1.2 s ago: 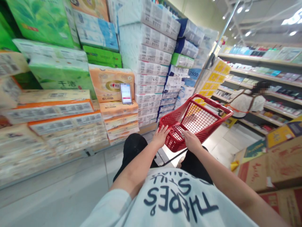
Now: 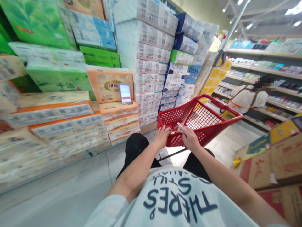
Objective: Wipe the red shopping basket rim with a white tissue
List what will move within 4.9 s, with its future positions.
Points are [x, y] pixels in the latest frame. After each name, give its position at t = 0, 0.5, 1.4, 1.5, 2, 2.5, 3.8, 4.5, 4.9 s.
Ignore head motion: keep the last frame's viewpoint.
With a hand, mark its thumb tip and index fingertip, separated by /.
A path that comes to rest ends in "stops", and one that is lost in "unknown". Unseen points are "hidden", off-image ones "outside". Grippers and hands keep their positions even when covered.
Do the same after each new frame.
white tissue: [180, 128] [173, 131] [169, 136] [168, 137] [169, 138] [169, 136] [170, 130] [173, 129] [174, 128]
right hand: [183, 134]/[177, 128] [179, 134]/[170, 128] [170, 141]/[167, 140] [171, 141]/[167, 140] [171, 141]/[167, 141] [172, 140]/[166, 139] [174, 133]/[167, 129] [175, 132]/[168, 132] [177, 131]/[172, 130]

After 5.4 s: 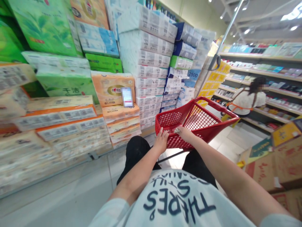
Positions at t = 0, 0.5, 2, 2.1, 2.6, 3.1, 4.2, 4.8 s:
left hand: [165, 141]/[169, 134] [165, 140]/[169, 135] [169, 140]/[172, 130] [170, 140]/[171, 130] [169, 140]/[172, 132] [169, 141]/[172, 132] [167, 138]/[170, 130] [165, 137]/[166, 129]
right hand: [180, 134]/[175, 133] [185, 133]/[181, 129] [182, 132]/[179, 132] [183, 133]/[179, 130] [182, 136]/[175, 129] [180, 135]/[174, 131] [183, 131]/[179, 129] [184, 130]/[182, 129]

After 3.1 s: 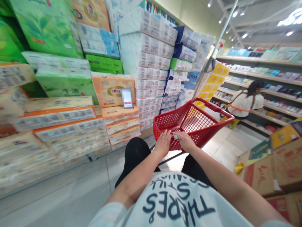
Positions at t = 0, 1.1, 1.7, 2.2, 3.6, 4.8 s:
white tissue: [176, 136] [179, 131] [180, 129] [183, 131] [168, 137] [166, 139]
left hand: [168, 142]/[171, 134] [166, 140]/[169, 132] [164, 139]/[165, 131] [169, 137]/[168, 131] [162, 139]/[166, 132] [163, 140]/[167, 132]
right hand: [179, 137]/[173, 133] [182, 133]/[179, 130] [184, 131]/[181, 131] [187, 134]/[183, 132] [173, 144]/[166, 142] [167, 145]/[166, 145]

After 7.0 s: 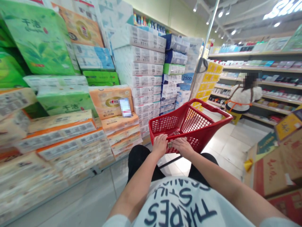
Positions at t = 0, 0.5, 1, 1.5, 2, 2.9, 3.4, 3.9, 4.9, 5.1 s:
white tissue: [171, 144] [172, 146] [170, 139] [169, 136] [171, 136] [176, 135] [179, 135] [180, 136] [179, 135] [185, 134]
right hand: [174, 148]/[171, 147] [175, 147]/[172, 146] [175, 141]/[169, 139] [176, 139]/[169, 137] [178, 139]/[170, 135] [179, 139]/[172, 135] [181, 137]/[177, 136] [183, 138]/[177, 134] [182, 136]/[177, 135] [186, 135]/[182, 133]

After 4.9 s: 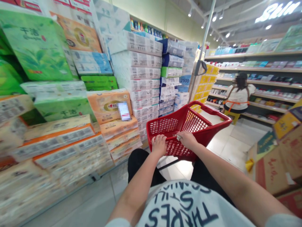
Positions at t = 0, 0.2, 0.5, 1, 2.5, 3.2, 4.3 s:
white tissue: [179, 137] [184, 136] [181, 137] [171, 138] [169, 142] [170, 149] [169, 146]
right hand: [181, 138]/[177, 137] [186, 136]/[182, 135] [186, 140]/[178, 135] [179, 148]/[171, 146] [174, 147]/[169, 145] [171, 151]/[167, 148] [170, 148]/[167, 146]

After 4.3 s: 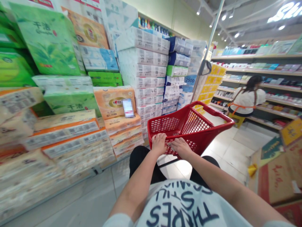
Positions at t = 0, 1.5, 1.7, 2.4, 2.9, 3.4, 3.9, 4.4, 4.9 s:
red shopping cart: [187, 130] [186, 130] [186, 130] [185, 130] [185, 130] [184, 131] [181, 132] [181, 133] [188, 137]
white tissue: [171, 144] [181, 141] [182, 142] [176, 133] [188, 130] [182, 129] [176, 131] [175, 133] [176, 143]
left hand: [166, 145]/[168, 137] [167, 146]/[167, 137] [167, 145]/[167, 137] [165, 145]/[167, 137] [165, 144]/[167, 135] [157, 139]/[158, 128] [152, 139]/[152, 127] [151, 138]/[150, 128] [164, 142]/[168, 135]
right hand: [172, 147]/[169, 145] [184, 143]/[180, 142] [185, 143]/[181, 141] [183, 139]/[176, 133] [195, 134]/[188, 127] [188, 134]/[181, 127] [181, 136]/[176, 129] [182, 139]/[174, 131] [180, 150]/[175, 148]

